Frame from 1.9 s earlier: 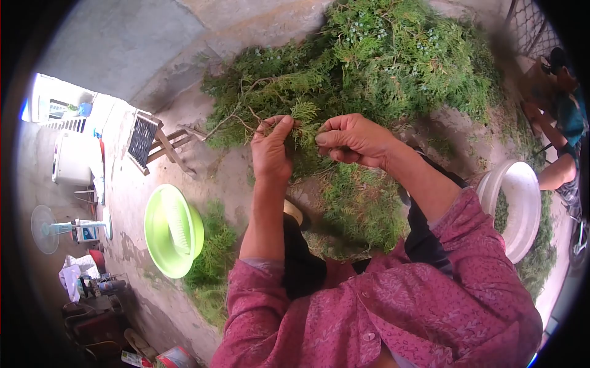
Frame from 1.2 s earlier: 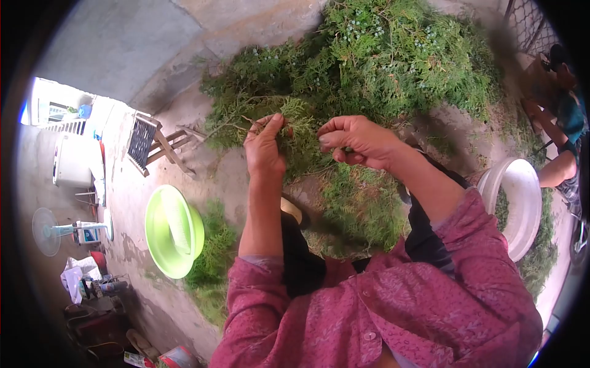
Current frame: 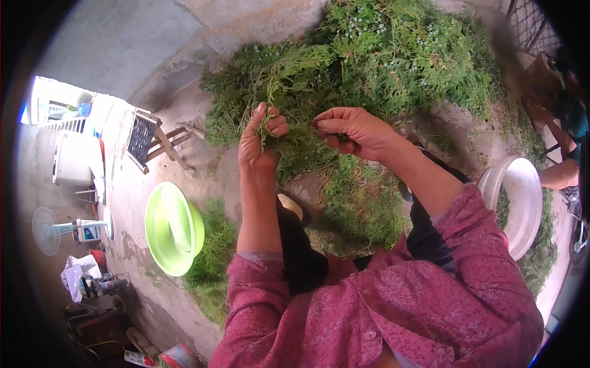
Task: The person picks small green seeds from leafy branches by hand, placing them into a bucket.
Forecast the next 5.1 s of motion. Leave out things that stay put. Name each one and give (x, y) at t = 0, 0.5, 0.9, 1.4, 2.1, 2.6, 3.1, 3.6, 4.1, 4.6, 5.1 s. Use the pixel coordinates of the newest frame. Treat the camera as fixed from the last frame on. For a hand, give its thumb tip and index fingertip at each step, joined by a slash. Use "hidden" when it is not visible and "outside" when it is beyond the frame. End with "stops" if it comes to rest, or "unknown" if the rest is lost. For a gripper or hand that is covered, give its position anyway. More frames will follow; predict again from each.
leafy cypress branch with long bare stem: (279, 83) (284, 109) (290, 112) (290, 114) (286, 119) (270, 119) (276, 118) (282, 117) (284, 116) (263, 109) (267, 110)
handful of small green seeds: (341, 139) (336, 141) (343, 128) (343, 135) (346, 134) (348, 134) (335, 147) (333, 143) (334, 143) (343, 151) (449, 182)
left hand: (259, 107)/(262, 107) (267, 110)/(274, 103) (299, 119)/(303, 106) (290, 116)/(292, 114) (286, 118)/(286, 116) (257, 112)/(266, 115) (254, 110)/(266, 112) (260, 113)/(270, 109) (261, 109)/(270, 107) (278, 113)/(278, 119) (326, 159)/(320, 162)
right hand: (321, 126)/(318, 122) (313, 128)/(315, 128) (326, 110)/(329, 118) (326, 122)/(325, 121) (314, 121)/(316, 121) (331, 120)/(328, 124) (314, 133)/(312, 131) (314, 126)/(312, 125) (316, 127)/(315, 122) (325, 147)/(324, 138) (445, 133)/(445, 125)

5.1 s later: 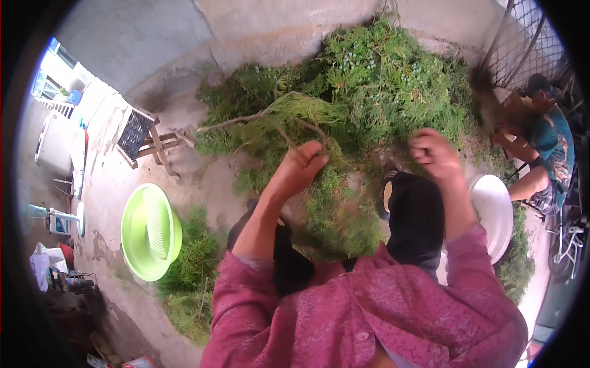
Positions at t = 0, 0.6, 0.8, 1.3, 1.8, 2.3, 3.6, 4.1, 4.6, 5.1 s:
leafy cypress branch with long bare stem: (277, 118) (244, 127) (264, 200) (229, 319) (229, 319) hidden hidden hidden hidden hidden
bushy cypress branch: hidden hidden hidden hidden hidden hidden (318, 150) (313, 138) (303, 111) (304, 109)
handful of small green seeds: (424, 189) (473, 212) hidden hidden hidden hidden hidden hidden hidden hidden
left hand: (327, 157)/(321, 161) (258, 184)/(255, 179) (192, 229)/(192, 221) (191, 329)/(192, 332) (206, 325)/(197, 322) (284, 178)/(275, 159) (285, 177)/(278, 168) (320, 139)/(313, 133) (272, 100)/(278, 105) (275, 101)/(279, 108)
right hand: (420, 144)/(420, 139) (473, 220)/(475, 222) (470, 220)/(473, 223) (468, 216)/(471, 210) (474, 186)/(478, 176) (351, 163)/(352, 156) (338, 133)/(343, 134) (319, 116)/(319, 117) (368, 88)/(365, 90) (329, 117)/(331, 110)

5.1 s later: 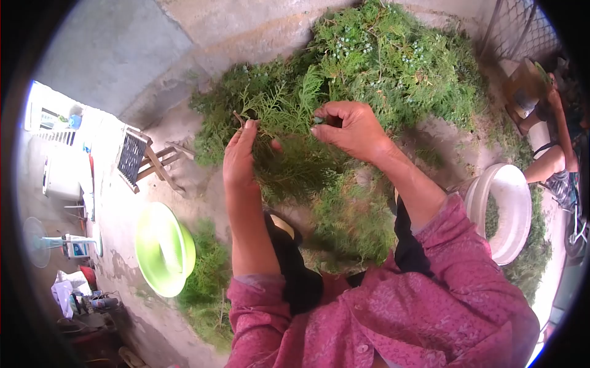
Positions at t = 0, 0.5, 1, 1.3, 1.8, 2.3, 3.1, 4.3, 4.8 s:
bushy cypress branch: (286, 124) (266, 140) (268, 179) (268, 183) (300, 120) (269, 130) (266, 127) (280, 129) (284, 132)
left hand: (249, 121)/(256, 127) (212, 131)/(223, 127) (231, 125)/(251, 124) (236, 127)/(261, 124) (317, 143)/(312, 127) (275, 124)/(281, 130) (244, 125)/(258, 125) (286, 134)/(290, 138) (286, 134)/(293, 139)
right hand: (317, 130)/(319, 119) (352, 103)/(346, 104) (295, 182)/(297, 179) (292, 194)/(296, 193) (317, 159)/(326, 154) (318, 153)/(321, 148) (320, 134)/(312, 140) (336, 141)/(327, 140) (311, 148)/(312, 152)

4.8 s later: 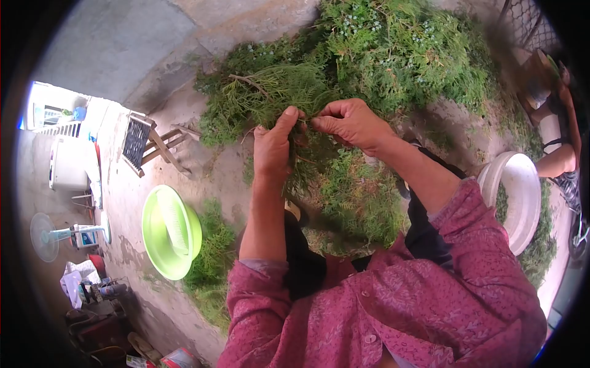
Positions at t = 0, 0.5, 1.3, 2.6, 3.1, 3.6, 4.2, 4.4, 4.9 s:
bushy cypress branch: (288, 106) (268, 112) (287, 108) (272, 114) (252, 118) (261, 114) (260, 117) (264, 116) (265, 116)
handful of small green seeds: hidden (362, 134) hidden hidden (358, 109) (335, 136) hidden hidden hidden
left hand: (290, 109)/(297, 114) (241, 109)/(255, 115) (289, 106)/(306, 118) (258, 108)/(267, 121) (226, 112)/(237, 117) (232, 113)/(244, 118) (232, 112)/(245, 121) (237, 111)/(249, 121) (243, 110)/(253, 123)
right hand: (315, 123)/(317, 127) (341, 123)/(331, 125) (326, 116)/(324, 113) (317, 132)/(321, 124) (341, 97)/(339, 103) (310, 121)/(308, 118) (299, 131)/(297, 121) (302, 126)/(300, 115) (305, 116)/(304, 105)

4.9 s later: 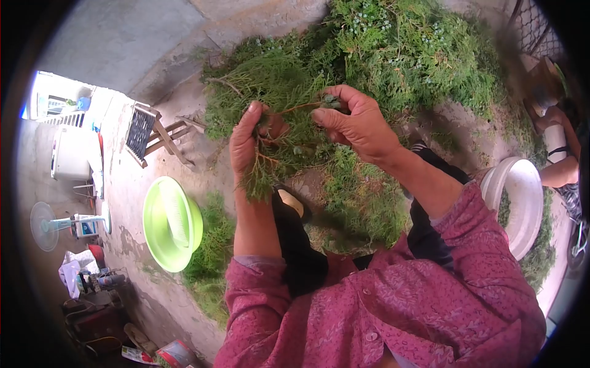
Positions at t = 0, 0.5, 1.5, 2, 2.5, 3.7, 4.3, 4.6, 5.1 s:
bushy cypress branch: (275, 109) (276, 109) (231, 111) (257, 103) (265, 100) (271, 100) (254, 99) (262, 107) (267, 105)
handful of small green seeds: hidden hidden (359, 121) (332, 144) (321, 144) (327, 142) (338, 139) (338, 134) (324, 141)
left hand: (252, 102)/(263, 115) (249, 101)/(258, 113) (196, 118)/(207, 116) (224, 108)/(237, 108) (229, 99)/(244, 107) (236, 99)/(251, 105) (223, 102)/(237, 102) (243, 100)/(254, 105) (241, 100)/(253, 104)
right hand: (316, 110)/(314, 99) (320, 112)/(318, 114) (352, 102)/(342, 106) (307, 125)/(301, 122) (305, 130)/(305, 129) (310, 131)/(310, 133) (326, 115)/(318, 132) (328, 106)/(317, 128) (310, 121)/(307, 129)

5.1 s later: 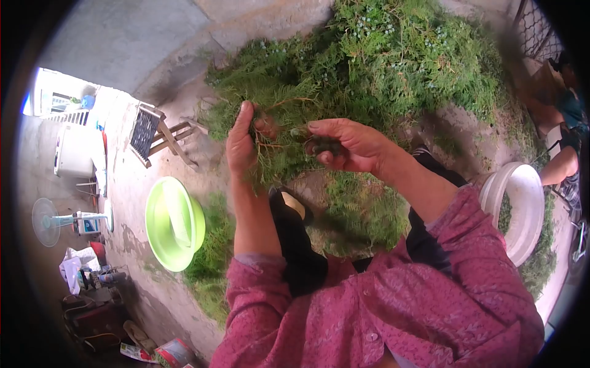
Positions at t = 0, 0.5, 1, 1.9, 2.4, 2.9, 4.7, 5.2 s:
bushy cypress branch: (269, 110) (259, 110) (273, 109) (274, 108) (261, 107) (255, 105) (239, 149) hidden
handful of small green seeds: (324, 146) (339, 142) (332, 146) (328, 149) (344, 136) (367, 111) hidden hidden
left hand: (244, 104)/(256, 109) (233, 105)/(242, 109) (261, 100)/(269, 105) (258, 99)/(269, 106) (235, 107)/(244, 108) (217, 116)/(233, 123) (309, 134)/(295, 121) (230, 118)/(231, 119)
right hand: (311, 126)/(309, 134) (330, 125)/(323, 135) (313, 120)/(316, 138) (308, 131)/(307, 135) (330, 123)/(326, 129) (364, 93)/(357, 99) (292, 124)/(270, 124) (331, 175)/(337, 176)

